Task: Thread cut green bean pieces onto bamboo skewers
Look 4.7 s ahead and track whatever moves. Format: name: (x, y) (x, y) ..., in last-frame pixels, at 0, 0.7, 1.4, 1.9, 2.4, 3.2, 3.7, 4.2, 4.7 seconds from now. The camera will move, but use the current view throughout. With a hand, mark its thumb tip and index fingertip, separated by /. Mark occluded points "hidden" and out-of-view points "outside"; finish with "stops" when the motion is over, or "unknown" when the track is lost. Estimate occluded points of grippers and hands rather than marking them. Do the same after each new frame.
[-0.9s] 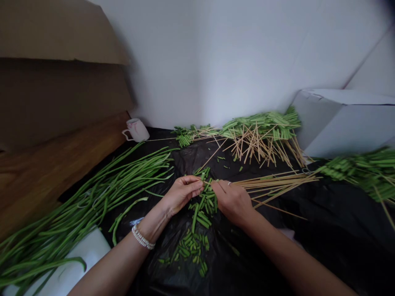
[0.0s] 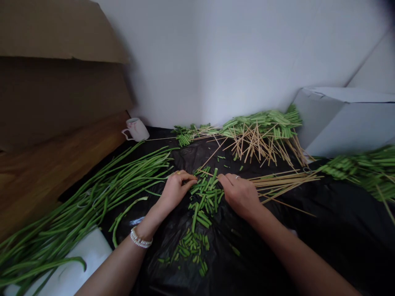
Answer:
cut green bean piece: hidden (192, 172) (194, 172) (195, 173) (195, 172) (198, 174) (199, 174) (212, 174) (211, 175)
left hand: (197, 181)/(198, 181) (192, 172)/(194, 171) (194, 174)/(195, 172) (196, 175)/(197, 174) (195, 174)/(195, 172) (198, 177)/(197, 178) (201, 179)/(200, 180) (203, 178)/(203, 179) (206, 191)/(203, 188)
right hand: (226, 182)/(220, 179) (225, 184)/(218, 181) (225, 185)/(217, 183) (224, 186)/(217, 185) (223, 186)/(217, 184) (221, 187)/(216, 185) (219, 187)/(216, 189) (225, 181)/(220, 178) (224, 182)/(219, 179)

